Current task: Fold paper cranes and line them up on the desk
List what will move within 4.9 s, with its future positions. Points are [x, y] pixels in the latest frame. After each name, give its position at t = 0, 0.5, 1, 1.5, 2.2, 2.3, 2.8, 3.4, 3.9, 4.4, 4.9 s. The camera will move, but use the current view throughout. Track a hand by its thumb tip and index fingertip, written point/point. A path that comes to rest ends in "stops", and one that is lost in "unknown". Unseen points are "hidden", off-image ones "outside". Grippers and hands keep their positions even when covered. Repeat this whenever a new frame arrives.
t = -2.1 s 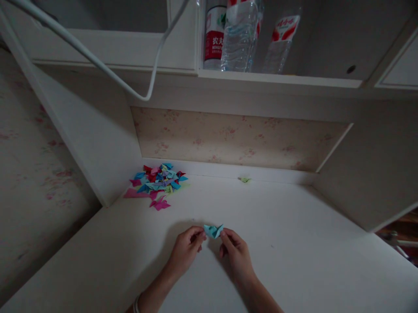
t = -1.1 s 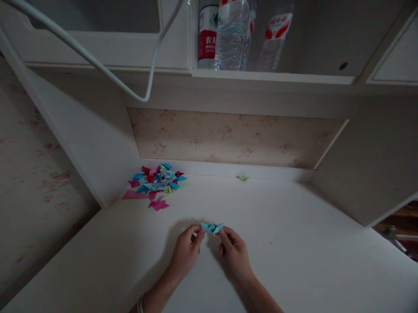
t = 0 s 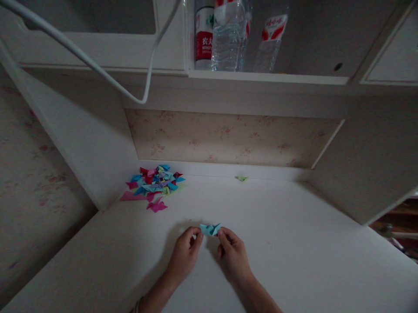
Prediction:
small light blue paper crane: [210, 230] [215, 223] [243, 189] [244, 183] stops
left hand: [202, 233]/[204, 235] [208, 220]/[208, 224] [238, 187]/[239, 189] [240, 181]/[240, 184] [241, 183]/[241, 186] [241, 183]/[241, 186] [235, 193]/[237, 197] [188, 227]/[190, 225] [186, 227]/[189, 226] [185, 225]/[188, 227] [185, 223]/[188, 226]
right hand: [219, 231]/[213, 232] [226, 224]/[219, 224] [219, 228]/[213, 236] [215, 236]/[211, 239] [216, 238]/[212, 241] [216, 238]/[211, 241] [217, 237]/[209, 239] [213, 235]/[209, 242] [210, 238]/[207, 244] unknown

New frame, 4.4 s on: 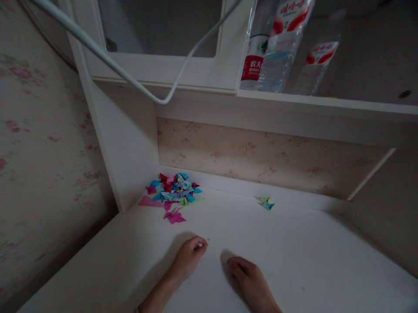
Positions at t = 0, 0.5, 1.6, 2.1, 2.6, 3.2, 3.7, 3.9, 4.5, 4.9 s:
light green paper crane: [184, 201] [184, 202] [218, 231] [220, 242] [219, 247] [219, 247] [232, 239] [252, 223] [270, 210] [271, 213]
left hand: [206, 245]/[208, 248] [206, 243]/[208, 247] [206, 238]/[207, 242] [213, 247]/[212, 249] [214, 249]/[213, 253] [215, 249]/[213, 252] [214, 252]/[214, 256] [215, 253]/[215, 259] [214, 248]/[212, 257] [214, 248]/[213, 256]

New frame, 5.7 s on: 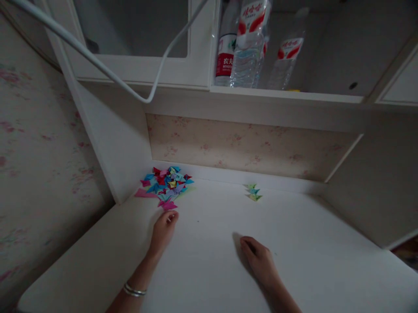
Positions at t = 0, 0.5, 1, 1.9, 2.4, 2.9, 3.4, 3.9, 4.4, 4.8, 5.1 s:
magenta paper crane: [168, 205] [170, 208] [199, 213] [227, 226] [226, 231] [224, 233] [224, 233] [235, 209] [258, 207] stops
left hand: [178, 214]/[178, 214] [168, 209]/[166, 204] [193, 214]/[193, 209] [221, 242]/[233, 238] [215, 227]/[219, 227] [220, 228]/[221, 228] [222, 230]/[222, 232] [234, 208]/[234, 209] [257, 204]/[257, 207] stops
right hand: [242, 241]/[239, 241] [243, 242]/[239, 242] [233, 232]/[230, 232] [232, 226]/[229, 224] [230, 227]/[228, 227] [229, 229]/[227, 229] [229, 229]/[227, 228] [217, 242]/[212, 248] [217, 251]/[216, 257] [213, 250]/[211, 253] [213, 250]/[212, 253]

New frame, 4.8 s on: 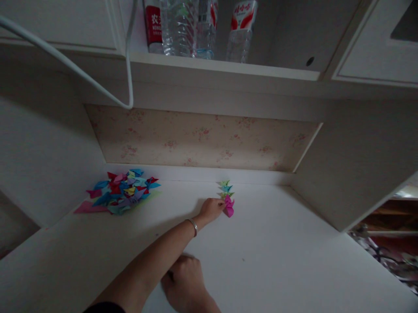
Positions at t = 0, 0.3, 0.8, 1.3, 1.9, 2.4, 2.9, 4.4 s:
lavender paper crane: [125, 203] [125, 203] [125, 203] [125, 203] [125, 203] [125, 203] [125, 203] [154, 237]
left hand: [226, 204]/[227, 206] [227, 205]/[227, 206] [228, 205]/[228, 207] [227, 205]/[228, 207] [175, 222]/[178, 218] [140, 239]/[143, 236] [144, 234]/[145, 234] [144, 247]/[150, 234]
right hand: [167, 273]/[165, 276] [167, 273]/[165, 277] [168, 273]/[166, 277] [167, 273]/[165, 277] [167, 270]/[161, 279] [164, 265]/[159, 272] [126, 213]/[123, 209] [153, 245]/[155, 236]

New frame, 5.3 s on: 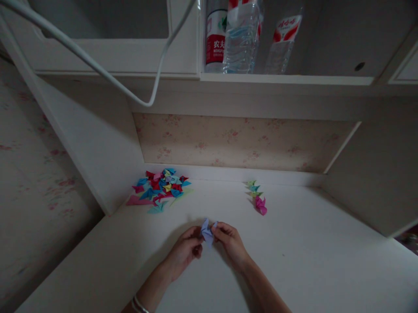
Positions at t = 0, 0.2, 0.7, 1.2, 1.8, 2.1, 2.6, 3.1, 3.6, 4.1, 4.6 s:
lavender paper crane: [208, 231] [210, 231] [205, 231] [216, 226] [267, 224] stops
pale teal paper crane: [156, 209] [156, 209] [156, 209] [156, 209] [156, 209] [156, 209] [156, 209] [156, 209] [156, 209] [158, 207] [179, 221]
left hand: [204, 242]/[205, 233] [208, 243]/[210, 240] [205, 239]/[206, 242] [210, 242]/[210, 243] [209, 243]/[209, 247] [210, 241]/[209, 246] [210, 242]/[210, 248] [211, 244]/[212, 250] [186, 228]/[187, 230] [159, 207]/[154, 211] [176, 220]/[177, 222]
right hand: [213, 229]/[212, 234] [213, 228]/[212, 233] [210, 232]/[208, 232] [224, 226]/[222, 227] [272, 224]/[269, 224] [272, 222]/[268, 220] [274, 222]/[271, 216] [279, 237]/[276, 230] [263, 260]/[257, 257] [262, 254]/[257, 254] [253, 250]/[247, 251]

